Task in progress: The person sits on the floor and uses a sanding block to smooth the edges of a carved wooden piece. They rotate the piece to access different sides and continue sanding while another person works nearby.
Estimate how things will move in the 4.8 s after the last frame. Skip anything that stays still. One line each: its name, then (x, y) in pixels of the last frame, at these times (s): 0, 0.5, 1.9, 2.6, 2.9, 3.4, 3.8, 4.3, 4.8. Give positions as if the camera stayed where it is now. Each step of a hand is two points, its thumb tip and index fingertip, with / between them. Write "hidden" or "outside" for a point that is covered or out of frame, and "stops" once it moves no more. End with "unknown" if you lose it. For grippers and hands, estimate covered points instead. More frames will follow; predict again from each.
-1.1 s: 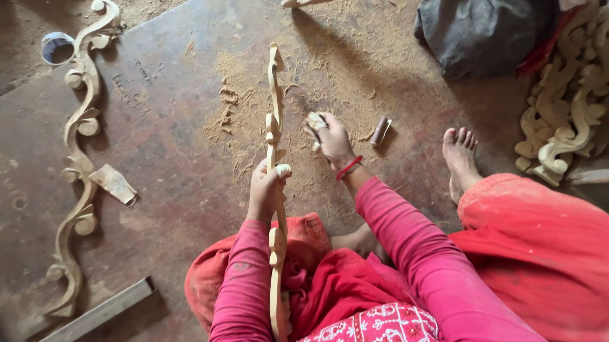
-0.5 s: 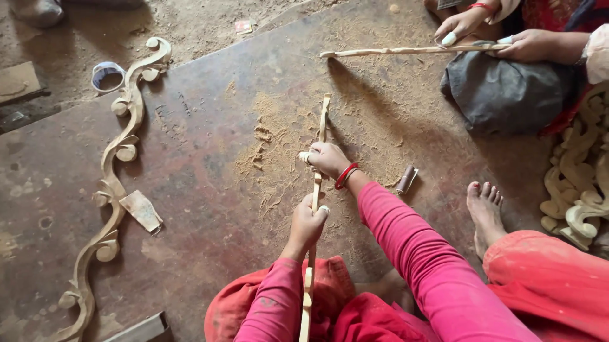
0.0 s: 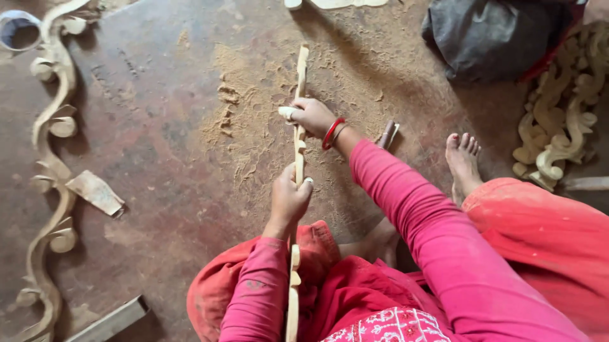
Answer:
long carved wooden scroll piece: (299, 181) (295, 171) (253, 180) (266, 240) (266, 276) (303, 299) (378, 286) (315, 233) (321, 197)
folded sandpaper piece: (295, 116) (292, 111) (348, 145) (386, 126) (365, 119) (344, 167) (492, 219) (333, 216) (340, 195)
left hand: (307, 176)/(303, 161) (306, 176)/(303, 157) (263, 169)/(263, 149) (274, 230)/(275, 200) (266, 282)/(277, 259) (306, 298)/(315, 292) (394, 287)/(386, 262) (315, 209)/(318, 213) (319, 188)/(324, 194)
right hand: (283, 117)/(292, 124) (282, 101)/(290, 106) (346, 120)/(347, 124) (382, 125)/(385, 112) (365, 103)/(361, 95) (356, 143)/(340, 137) (507, 204)/(488, 187) (336, 220)/(325, 209) (336, 197)/(324, 183)

